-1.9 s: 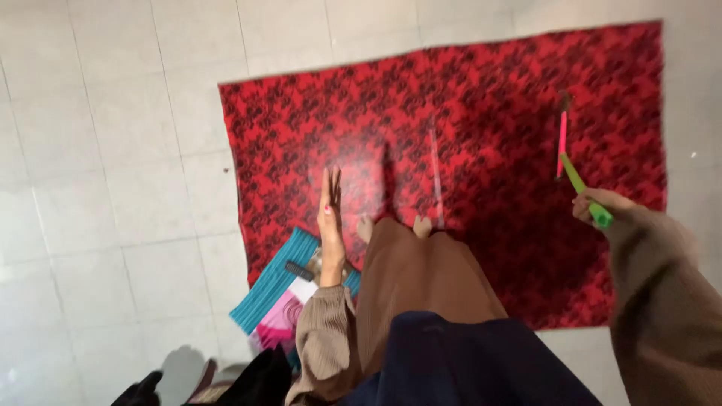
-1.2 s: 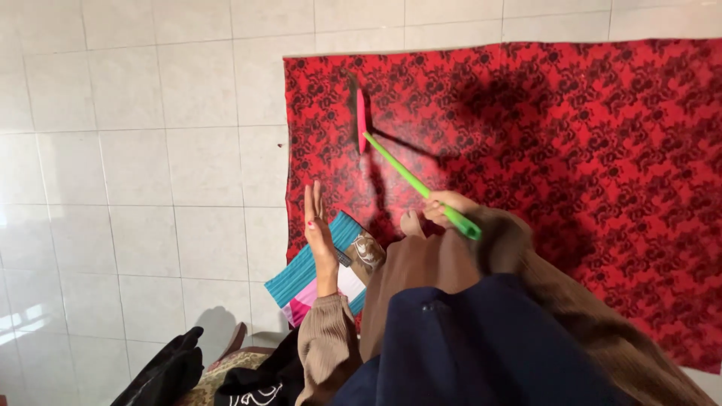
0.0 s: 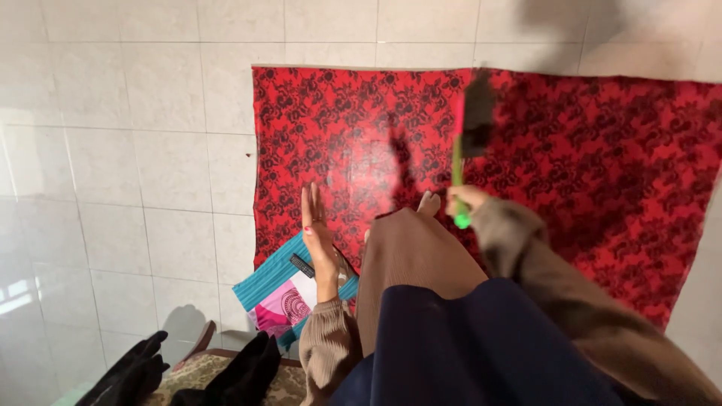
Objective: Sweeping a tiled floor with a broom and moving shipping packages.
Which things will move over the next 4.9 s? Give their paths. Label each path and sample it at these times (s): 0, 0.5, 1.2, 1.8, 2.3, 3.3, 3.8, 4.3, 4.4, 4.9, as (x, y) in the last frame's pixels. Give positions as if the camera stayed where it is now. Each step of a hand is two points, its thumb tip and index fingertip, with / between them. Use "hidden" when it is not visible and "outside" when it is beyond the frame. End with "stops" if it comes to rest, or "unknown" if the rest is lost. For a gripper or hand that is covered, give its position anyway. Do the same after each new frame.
green-handled broom with pink head: (458, 158) (426, 119) (359, 137) (234, 127) (276, 167) (327, 75) (509, 48) (685, 20) (719, 10) outside
left hand: (309, 227)/(303, 188) (295, 224)/(288, 184) (221, 212)/(221, 181) (167, 217)/(173, 191) (162, 244)/(167, 218) (220, 132)/(226, 99) (367, 75)/(363, 39) (538, 18)/outside outside outside
right hand: (444, 194)/(450, 196) (482, 153)/(475, 160) (374, 164)/(382, 165) (277, 169)/(287, 169) (288, 186)/(296, 187) (357, 114)/(369, 115) (535, 94)/(523, 98) (721, 85)/(692, 88) outside/(718, 87) outside

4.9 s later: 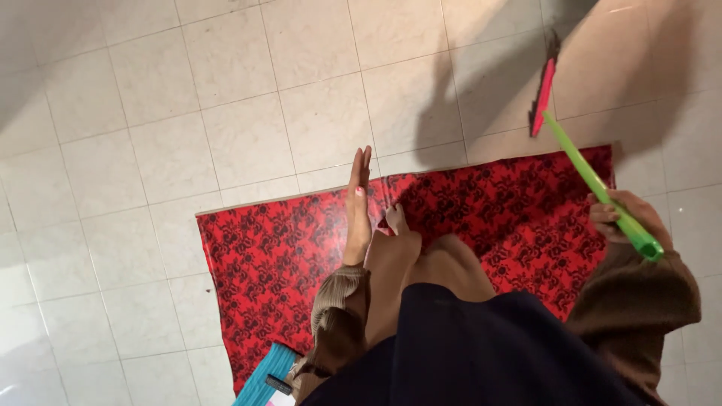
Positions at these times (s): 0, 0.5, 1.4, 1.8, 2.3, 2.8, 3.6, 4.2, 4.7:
green-handled broom with pink head: (575, 156) (593, 139) (388, 132) (458, 101) (385, 175) (254, 198) (476, 67) (570, 1) (421, 51)
left hand: (359, 186)/(356, 148) (343, 181)/(337, 152) (327, 218)/(310, 195) (321, 235)/(300, 208) (270, 278)/(256, 253) (229, 295)/(221, 272) (283, 182)/(270, 156) (360, 72)/(329, 66) (349, 73)/(313, 76)
right hand: (607, 192)/(594, 199) (627, 154)/(611, 153) (434, 152)/(443, 152) (491, 144)/(498, 143) (404, 189)/(414, 189) (309, 213)/(320, 211) (516, 96)/(509, 105) (588, 16)/(581, 27) (445, 76)/(439, 78)

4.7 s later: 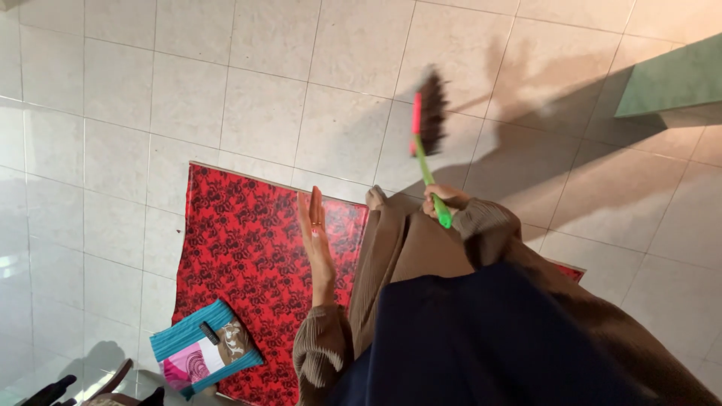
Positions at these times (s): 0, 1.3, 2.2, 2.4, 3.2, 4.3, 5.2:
green-handled broom with pink head: (425, 167) (363, 127) (373, 58) (401, 73) (176, 133) outside outside
left hand: (314, 228)/(295, 192) (208, 172)/(189, 156) (186, 189)/(168, 178) (186, 202)/(169, 192) (72, 202)/(65, 196) (44, 30)/(39, 18) outside
right hand: (435, 200)/(429, 198) (391, 136)/(390, 143) (407, 64)/(406, 73) (423, 65)/(425, 67) (201, 129)/(203, 131) (441, 19)/(437, 32) (363, 4)/(366, 8)

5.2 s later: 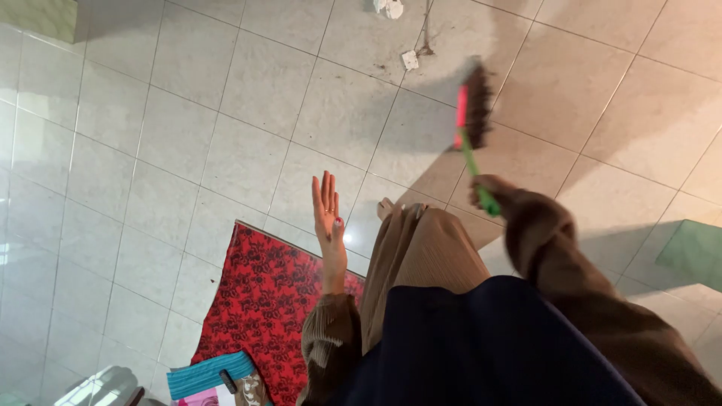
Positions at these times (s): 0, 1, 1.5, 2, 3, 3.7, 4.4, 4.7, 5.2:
green-handled broom with pink head: (470, 160) (504, 99) (309, 161) (246, 123) outside (435, 33) outside outside (285, 87)
left hand: (340, 216)/(312, 175) (210, 238)/(192, 210) (151, 222)/(143, 205) (153, 212)/(142, 191) (244, 46)/(222, 18) (269, 16)/(244, 6) (233, 35)/(207, 26) (219, 68)/(195, 62) (153, 132)/(139, 128)
right hand: (470, 181)/(472, 185) (524, 129)/(530, 128) (320, 171)/(324, 176) (308, 121)/(306, 130) (572, 20)/(563, 30) (438, 61)/(444, 61) outside (477, 15)/(492, 9) (311, 83)/(315, 85)

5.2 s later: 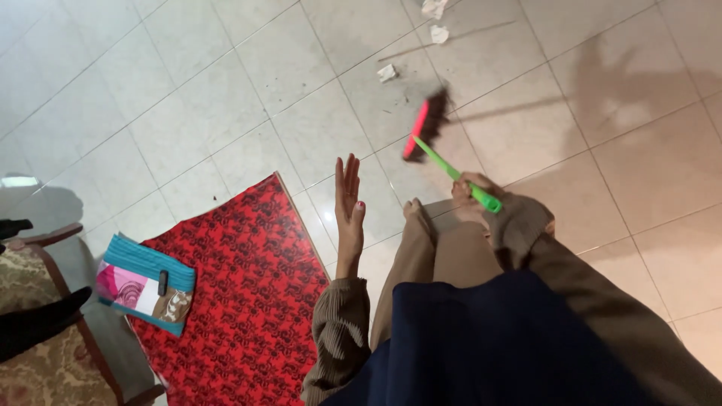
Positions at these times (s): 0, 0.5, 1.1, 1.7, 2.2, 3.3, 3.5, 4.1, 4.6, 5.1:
green-handled broom with pink head: (440, 160) (482, 122) (414, 133) (398, 80) (555, 141) (666, 162) (627, 127) outside outside (624, 22)
left hand: (362, 199)/(338, 158) (299, 177)/(279, 142) (289, 163)/(268, 138) (311, 156)/(288, 123) (379, 149)/(363, 101) (659, 118)/(611, 74) (664, 113)/(615, 71) (636, 50)/(590, 14) (615, 42)/(560, 18) (628, 28)/(562, 7)
right hand: (463, 177)/(465, 182) (510, 153)/(510, 158) (426, 143)/(431, 147) (441, 104)/(436, 108) (593, 182)/(585, 184) (657, 180)/(664, 183) (637, 155)/(644, 159) outside outside (681, 51)/(670, 55)

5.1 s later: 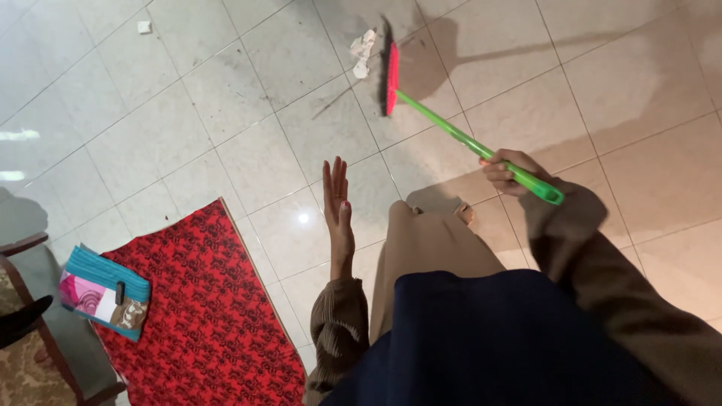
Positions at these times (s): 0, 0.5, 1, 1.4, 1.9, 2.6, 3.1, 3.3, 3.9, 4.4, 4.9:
green-handled broom with pink head: (449, 129) (522, 158) (343, 130) (285, 70) (395, 75) (637, 141) outside outside outside outside outside
thin brown stick: (352, 86) (352, 86) (352, 86) (204, 50) (193, 6) stops
left hand: (346, 199)/(325, 160) (312, 208)/(291, 173) (223, 175)/(212, 151) (202, 157)/(194, 134) (235, 128)/(228, 94) (460, 114)/(439, 63) (635, 94)/(611, 39) (701, 64)/(680, 7) outside outside outside
right hand: (491, 160)/(485, 161) (524, 174)/(538, 178) (358, 141)/(363, 144) (337, 94)/(335, 97) (422, 97)/(427, 104) (659, 181)/(645, 183) outside outside outside outside outside

